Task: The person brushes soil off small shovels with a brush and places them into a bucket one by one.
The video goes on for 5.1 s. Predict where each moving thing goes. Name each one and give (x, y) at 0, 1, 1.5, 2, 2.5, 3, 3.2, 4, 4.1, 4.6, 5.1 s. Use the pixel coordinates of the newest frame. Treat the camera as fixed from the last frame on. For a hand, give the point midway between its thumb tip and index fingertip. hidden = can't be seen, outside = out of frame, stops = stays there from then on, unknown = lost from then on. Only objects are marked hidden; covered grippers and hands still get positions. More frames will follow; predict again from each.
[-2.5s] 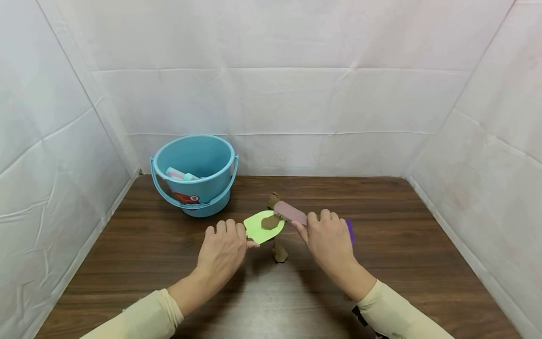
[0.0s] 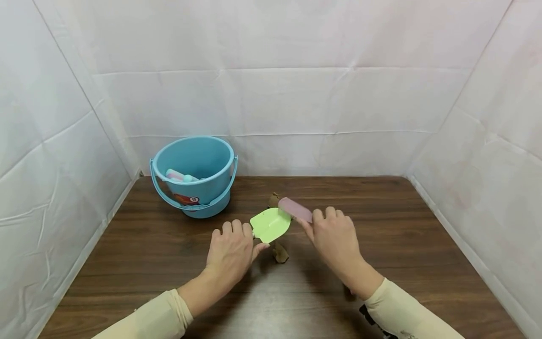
pink brush: (297, 211) (282, 227) (275, 232) (297, 212) (296, 213) (276, 232) (271, 240) (298, 205) (286, 215) (293, 207) (285, 222)
right hand: (310, 222) (299, 235) (296, 239) (313, 223) (313, 224) (295, 240) (290, 246) (312, 220) (303, 227) (308, 221) (301, 233)

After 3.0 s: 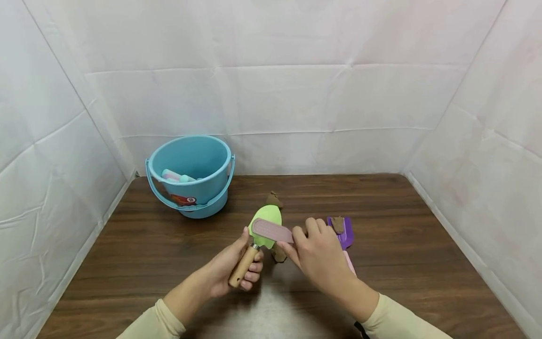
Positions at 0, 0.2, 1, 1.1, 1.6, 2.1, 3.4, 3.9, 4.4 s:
pink brush: (274, 232) (269, 240) (296, 205) (284, 215) (291, 207) (283, 221) (289, 212) (298, 205) (295, 207)
right hand: (293, 240) (288, 246) (310, 219) (302, 227) (306, 220) (300, 232) (305, 226) (312, 218) (310, 220)

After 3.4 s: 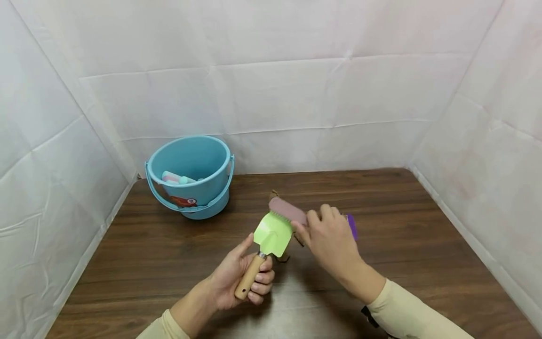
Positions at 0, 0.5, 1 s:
green shovel with wooden handle: (271, 237) (269, 235) (254, 225)
pink brush: (290, 211) (299, 204) (296, 206)
left hand: (261, 246) (258, 245) (247, 238)
right hand: (306, 225) (313, 216) (311, 219)

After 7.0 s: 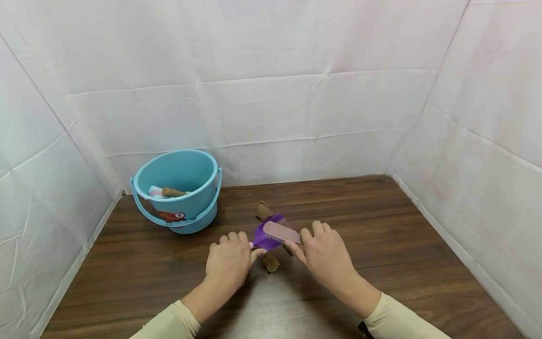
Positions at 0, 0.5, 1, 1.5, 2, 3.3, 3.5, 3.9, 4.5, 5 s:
purple shovel with pink handle: (267, 236) (270, 235) (273, 231) (272, 231) (275, 235) (270, 234) (269, 233) (260, 226) (259, 235) (266, 243)
pink brush: (284, 234) (289, 224) (277, 232) (299, 214) (296, 221) (313, 214) (311, 214) (299, 215) (273, 237) (282, 222)
brown soil clump: (283, 223) (297, 213) hidden hidden hidden hidden hidden hidden hidden hidden
right hand: (300, 241) (304, 234) (295, 240) (311, 226) (310, 231) (326, 226) (325, 225) (316, 227) (292, 245) (298, 232)

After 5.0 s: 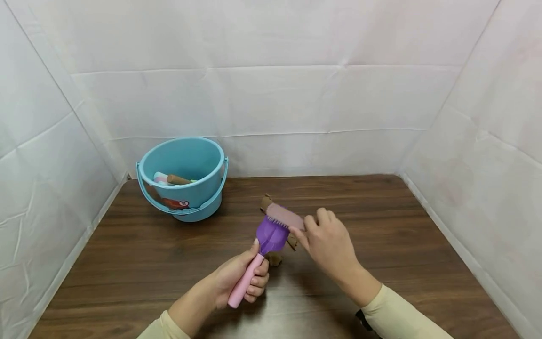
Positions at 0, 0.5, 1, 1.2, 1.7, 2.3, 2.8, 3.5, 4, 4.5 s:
purple shovel with pink handle: (270, 238) (274, 231) (275, 237) (276, 234) (276, 242) (274, 241) (274, 239) (272, 239) (268, 239) (220, 201)
pink brush: (287, 218) (272, 236) (296, 215) (278, 236) (294, 218) (302, 212) (275, 240) (277, 237) (301, 214) (294, 224)
left hand: (260, 251) (265, 252) (262, 253) (264, 253) (263, 257) (259, 258) (261, 260) (257, 256) (253, 255) (214, 224)
right hand: (304, 229) (293, 245) (312, 227) (300, 242) (309, 228) (315, 225) (296, 246) (299, 243) (318, 226) (311, 232)

